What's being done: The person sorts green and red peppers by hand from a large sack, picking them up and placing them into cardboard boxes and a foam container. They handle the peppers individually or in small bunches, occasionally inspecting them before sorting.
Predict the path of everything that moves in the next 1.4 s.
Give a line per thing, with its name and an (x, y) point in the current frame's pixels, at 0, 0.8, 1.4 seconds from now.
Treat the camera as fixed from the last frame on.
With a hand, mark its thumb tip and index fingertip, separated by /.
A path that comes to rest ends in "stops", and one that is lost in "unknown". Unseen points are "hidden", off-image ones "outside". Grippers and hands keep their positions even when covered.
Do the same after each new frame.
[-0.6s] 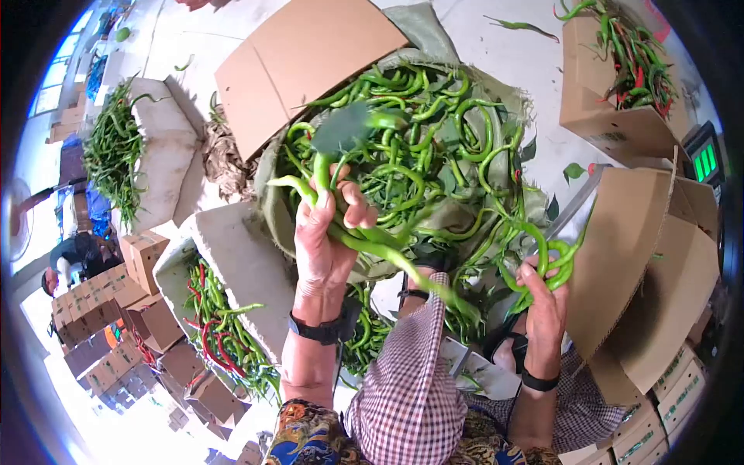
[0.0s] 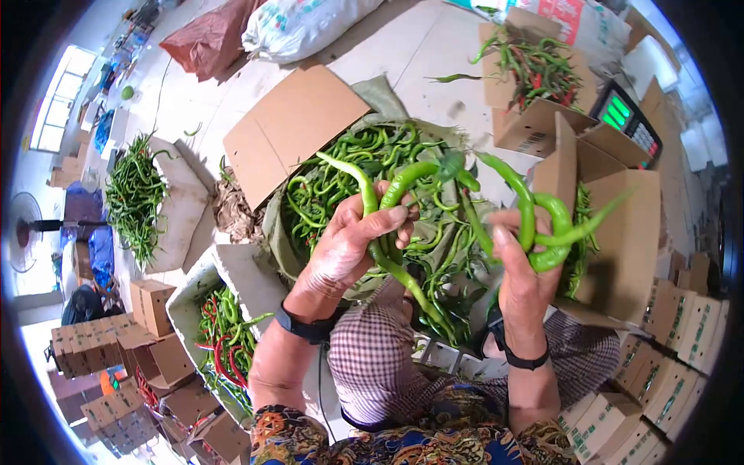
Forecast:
bunch of long green peppers: (381, 221) (466, 356) (414, 370)
bunch of curved green peppers: (546, 223) (563, 324) (535, 355)
left hand: (400, 211)/(407, 196) (503, 358)/(502, 344) (392, 322)/(417, 319)
right hand: (500, 232)/(500, 217) (535, 337)/(531, 339) (514, 365)/(513, 354)

